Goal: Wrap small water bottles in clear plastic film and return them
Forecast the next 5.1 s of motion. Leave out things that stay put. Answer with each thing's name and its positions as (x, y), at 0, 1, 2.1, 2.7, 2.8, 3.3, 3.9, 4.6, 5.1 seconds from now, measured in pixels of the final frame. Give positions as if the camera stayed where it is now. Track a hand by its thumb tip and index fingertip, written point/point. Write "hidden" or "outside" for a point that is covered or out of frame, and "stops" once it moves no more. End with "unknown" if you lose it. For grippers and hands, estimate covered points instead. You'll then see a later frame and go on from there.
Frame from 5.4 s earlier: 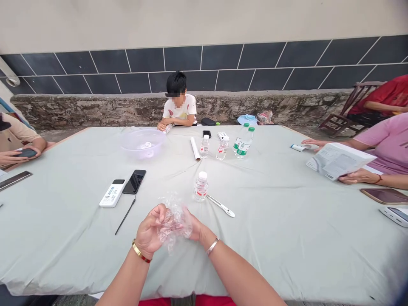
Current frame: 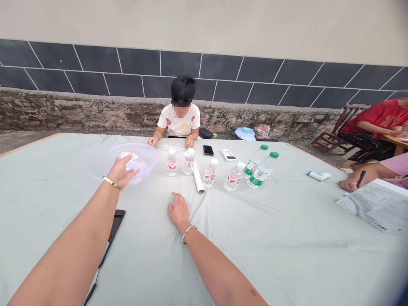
small red-label water bottle: (189, 162) hidden outside outside outside outside outside outside outside
piece of clear plastic film: (189, 160) hidden outside outside outside outside outside outside outside
white utility knife: (237, 276) (237, 276) (237, 276) (236, 276) (218, 272) outside hidden hidden hidden
left hand: (133, 156)/(123, 154) (178, 252)/(185, 248) outside/(174, 288) outside/(180, 283) outside/(180, 282) outside/(176, 279) outside/(178, 281) outside/(166, 277) outside/(152, 275)

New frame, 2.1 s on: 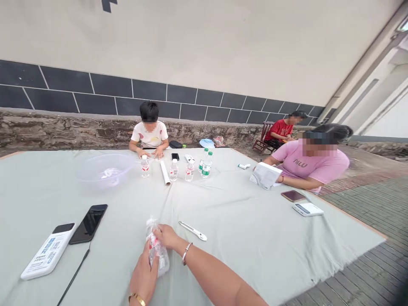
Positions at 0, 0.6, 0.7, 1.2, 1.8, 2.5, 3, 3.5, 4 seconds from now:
small red-label water bottle: (156, 247) (159, 245) (158, 246) (157, 246) (159, 245) (155, 245) (137, 248) (130, 258) (123, 260)
piece of clear plastic film: (157, 248) (160, 248) (159, 249) (158, 249) (160, 248) (163, 245) (157, 250) (159, 252) (124, 279)
white utility knife: (193, 230) (188, 223) (176, 220) (188, 253) (200, 249) stops
left hand: (153, 253)/(149, 240) (162, 250)/(153, 236) (162, 249)/(154, 236) (160, 248)/(150, 234) (163, 248)/(152, 235) (153, 247)/(144, 236) (140, 249)/(134, 235) (129, 252)/(128, 247) (121, 263)/(111, 249)
right hand: (152, 231)/(153, 235) (191, 229)/(191, 229) (180, 221)/(180, 220) (191, 249)/(188, 250) (175, 233)/(177, 225) (178, 233)/(173, 240) (178, 236)/(176, 242) (178, 231)/(173, 226) (163, 242)/(154, 240)

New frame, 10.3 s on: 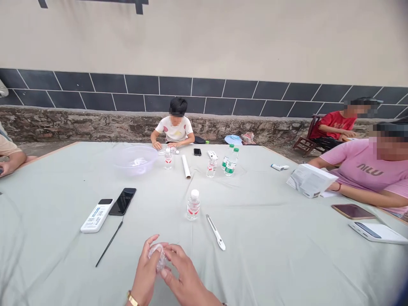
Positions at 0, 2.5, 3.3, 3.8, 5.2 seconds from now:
small red-label water bottle: (194, 206) hidden (179, 160) stops
left hand: (162, 244)/(160, 238) (142, 232)/(146, 230) (146, 225)/(149, 222) stops

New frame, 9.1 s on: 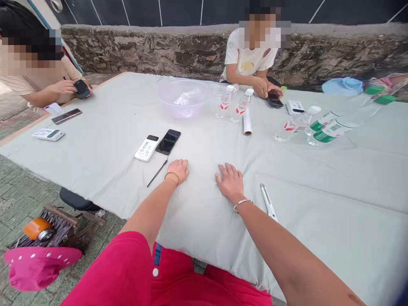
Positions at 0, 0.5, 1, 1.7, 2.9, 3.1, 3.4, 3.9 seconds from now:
black smartphone with strap: (168, 142) (168, 142) (168, 142) (173, 141) (178, 155) (179, 155) (182, 155) (184, 153)
left hand: (186, 169)/(185, 166) (185, 169)/(185, 167) (185, 168)/(186, 165) (177, 146)/(169, 134) (176, 143)/(167, 138) (173, 143)/(169, 143) (175, 147)/(170, 144) (177, 147)/(175, 147)
right hand: (217, 174)/(219, 166) (217, 174)/(219, 166) (218, 175)/(220, 166) (218, 176)/(219, 167) (214, 173)/(216, 164) (198, 160)/(201, 152) (186, 156)/(190, 149) (193, 158)/(193, 151)

